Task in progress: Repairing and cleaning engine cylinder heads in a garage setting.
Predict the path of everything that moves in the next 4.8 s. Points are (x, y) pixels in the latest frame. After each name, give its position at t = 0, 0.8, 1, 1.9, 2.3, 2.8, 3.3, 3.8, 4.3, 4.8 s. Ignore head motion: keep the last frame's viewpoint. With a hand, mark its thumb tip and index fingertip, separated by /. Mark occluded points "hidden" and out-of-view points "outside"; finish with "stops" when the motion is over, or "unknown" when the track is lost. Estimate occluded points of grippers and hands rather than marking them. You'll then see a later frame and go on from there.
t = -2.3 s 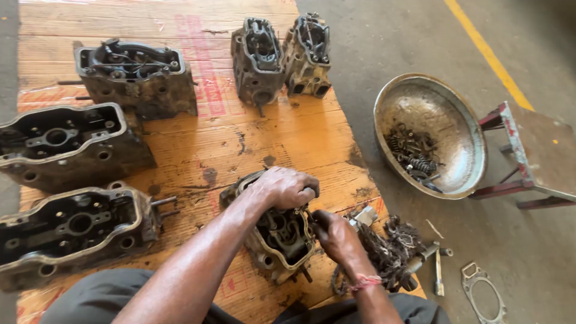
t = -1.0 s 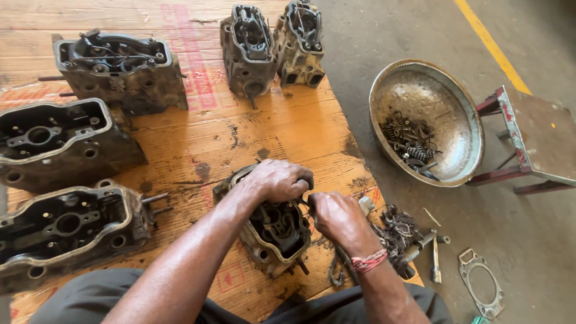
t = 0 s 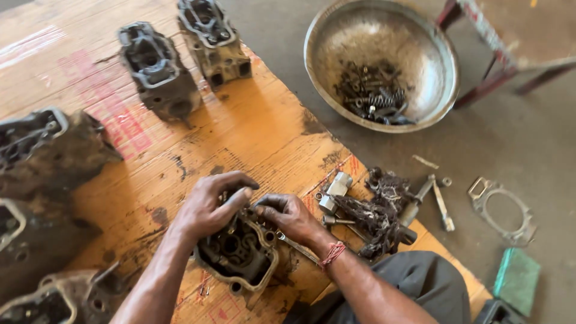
steel ring spanner: (298, 248) (298, 248) (298, 248) (298, 248) (298, 248) (286, 237) (270, 223) (265, 221) stops
left hand: (248, 193)/(254, 184) (255, 196)/(256, 185) (262, 211)/(256, 192) (263, 213)/(251, 205) (264, 212)/(262, 199) (251, 214)/(257, 206) (249, 215)/(260, 197) stops
right hand: (258, 207)/(254, 209) (259, 217)/(252, 214) (259, 214)/(254, 216) (260, 215)/(254, 214) (259, 217)/(257, 218) (300, 242)/(300, 242) (284, 223)/(284, 220) (267, 212)/(262, 212) (278, 214)/(282, 219) (280, 215)/(276, 214)

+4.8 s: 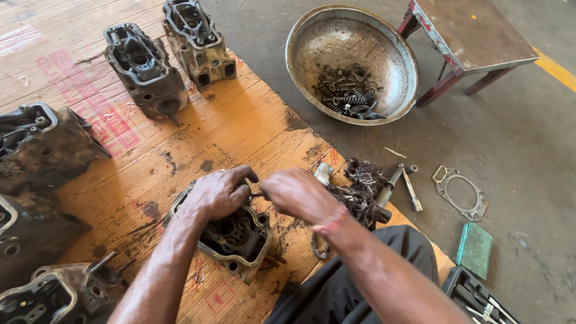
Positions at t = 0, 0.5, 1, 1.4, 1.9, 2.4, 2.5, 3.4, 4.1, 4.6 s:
steel ring spanner: (259, 194) (263, 205) (265, 199) (267, 193) (269, 186) (269, 193) (269, 193) (269, 203) (266, 203) (265, 197)
right hand: (272, 190)/(269, 190) (269, 211)/(264, 201) (274, 196)/(274, 202) (274, 198)/(275, 202) (281, 193)/(280, 192) (265, 192)/(265, 191) (268, 192)/(266, 190) (281, 202)/(278, 201) (284, 202)/(285, 210) (274, 196)/(279, 191)

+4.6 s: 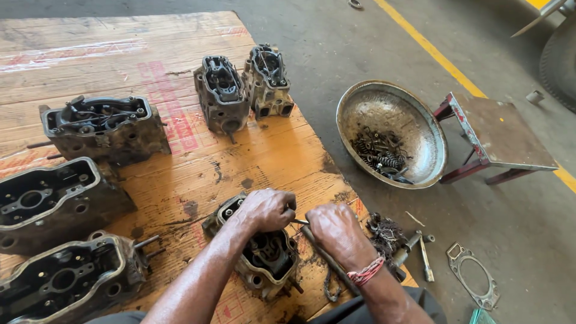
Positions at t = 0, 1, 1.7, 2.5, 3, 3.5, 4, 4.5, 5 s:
steel ring spanner: (303, 222) (292, 229) (302, 213) (313, 252) (307, 267) (302, 268) stops
left hand: (289, 213)/(290, 210) (287, 212)/(290, 205) (291, 209)/(292, 204) (303, 196)/(304, 186) (272, 217)/(266, 212) (262, 214)/(256, 215) (260, 218)/(255, 216) (266, 222)/(260, 219) (267, 222)/(261, 217)
right hand: (311, 223)/(315, 220) (301, 235)/(301, 236) (310, 212)/(308, 203) (324, 252)/(320, 249) (300, 260)/(302, 268) (296, 266)/(298, 268) stops

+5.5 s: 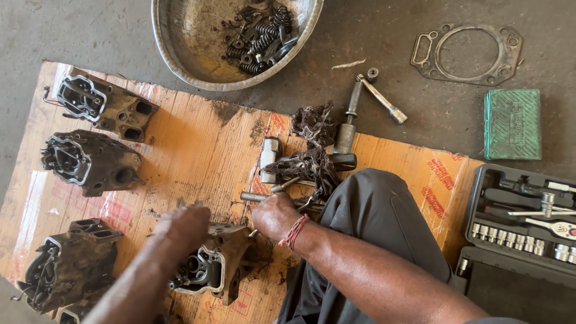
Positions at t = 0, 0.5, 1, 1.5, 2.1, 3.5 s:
steel ring spanner: (277, 220) (278, 219) (279, 219) (277, 216) (266, 204) (199, 209)
left hand: (203, 228)/(198, 227) (200, 231)/(199, 233) (194, 228)/(187, 240) (196, 228)/(189, 234) (193, 224)/(199, 224) (184, 231)/(183, 206)
right hand: (267, 222)/(269, 223) (269, 224)/(271, 225) (268, 222)/(270, 222) (264, 219)/(268, 220) (248, 210)/(255, 212) (210, 229)/(215, 228)

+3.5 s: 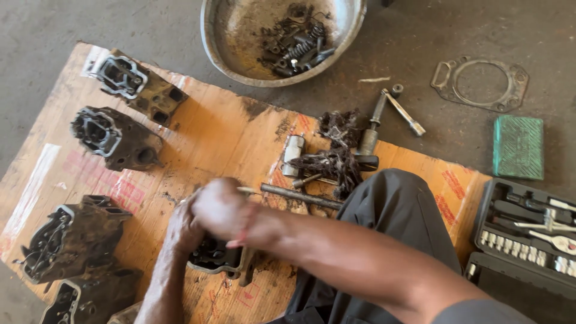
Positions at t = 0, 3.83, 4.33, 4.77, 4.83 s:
left hand: (210, 210)/(210, 188) (220, 253)/(219, 246) unknown

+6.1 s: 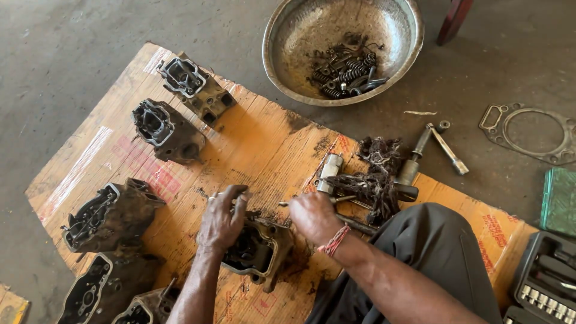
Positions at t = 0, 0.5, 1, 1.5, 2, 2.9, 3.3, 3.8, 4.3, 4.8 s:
steel ring spanner: (287, 204) (299, 227) (299, 227) (299, 227) (299, 227) hidden hidden hidden hidden hidden
small threaded metal connector tube: hidden hidden (248, 210) (250, 211) (252, 209) (252, 207) (254, 206) (250, 204) (260, 202) (261, 202)
left hand: (242, 198)/(246, 189) (193, 223)/(190, 217) (242, 225)/(234, 219) (243, 230)/(231, 217) (246, 227)/(234, 220) (246, 225)/(236, 221) (246, 218)/(239, 220) (247, 220)/(238, 221) (252, 224)/(234, 224) (250, 225)/(238, 225)
right hand: (301, 212)/(301, 210) (254, 214)/(255, 208) (254, 212)/(253, 211) (256, 214)/(252, 210) (255, 212)/(250, 207) (258, 209)/(250, 204) (257, 210)/(253, 206) (253, 207)/(252, 199) (259, 204)/(263, 195) (265, 209)/(263, 203)

